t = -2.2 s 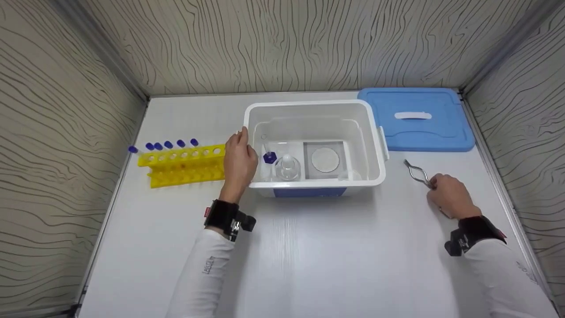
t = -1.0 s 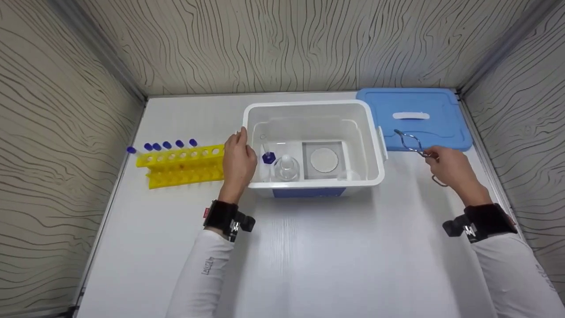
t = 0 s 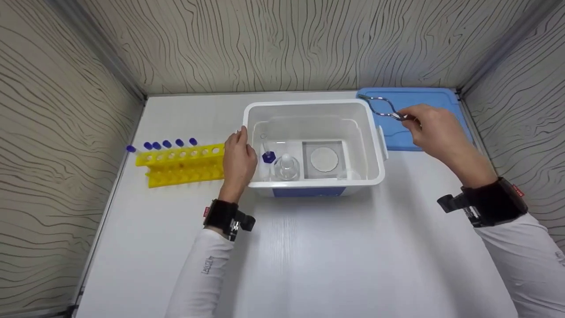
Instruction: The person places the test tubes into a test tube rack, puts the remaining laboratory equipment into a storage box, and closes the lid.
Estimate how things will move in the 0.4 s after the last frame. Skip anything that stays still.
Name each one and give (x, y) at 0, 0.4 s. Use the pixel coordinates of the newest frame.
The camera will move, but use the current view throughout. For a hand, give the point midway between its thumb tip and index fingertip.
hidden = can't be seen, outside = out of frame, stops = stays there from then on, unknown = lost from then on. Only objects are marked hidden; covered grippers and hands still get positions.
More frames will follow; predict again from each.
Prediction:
metal crucible tongs: (399, 117) (373, 120)
right hand: (408, 127) (383, 130)

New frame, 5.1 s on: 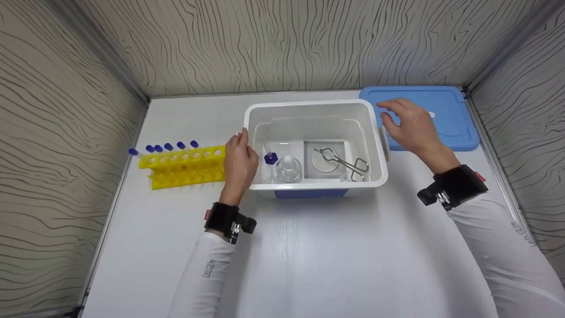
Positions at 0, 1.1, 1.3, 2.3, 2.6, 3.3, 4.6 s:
blue box lid with white handle: (419, 117) (419, 117) (419, 117) (423, 132) (423, 138) (424, 140) (430, 156)

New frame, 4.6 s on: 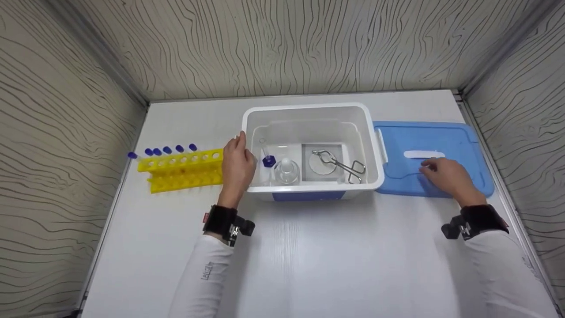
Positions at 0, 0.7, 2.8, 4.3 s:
blue box lid with white handle: (426, 158) (427, 159) (445, 168) (445, 111)
right hand: (425, 175) (424, 163) (442, 170) (449, 114)

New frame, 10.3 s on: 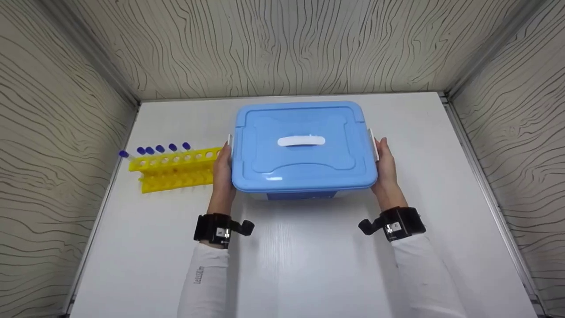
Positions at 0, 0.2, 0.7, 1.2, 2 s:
left hand: (236, 148) (237, 149) (236, 149) (238, 147) (248, 149)
right hand: (383, 143) (384, 143) (388, 141) (383, 137) (368, 146)

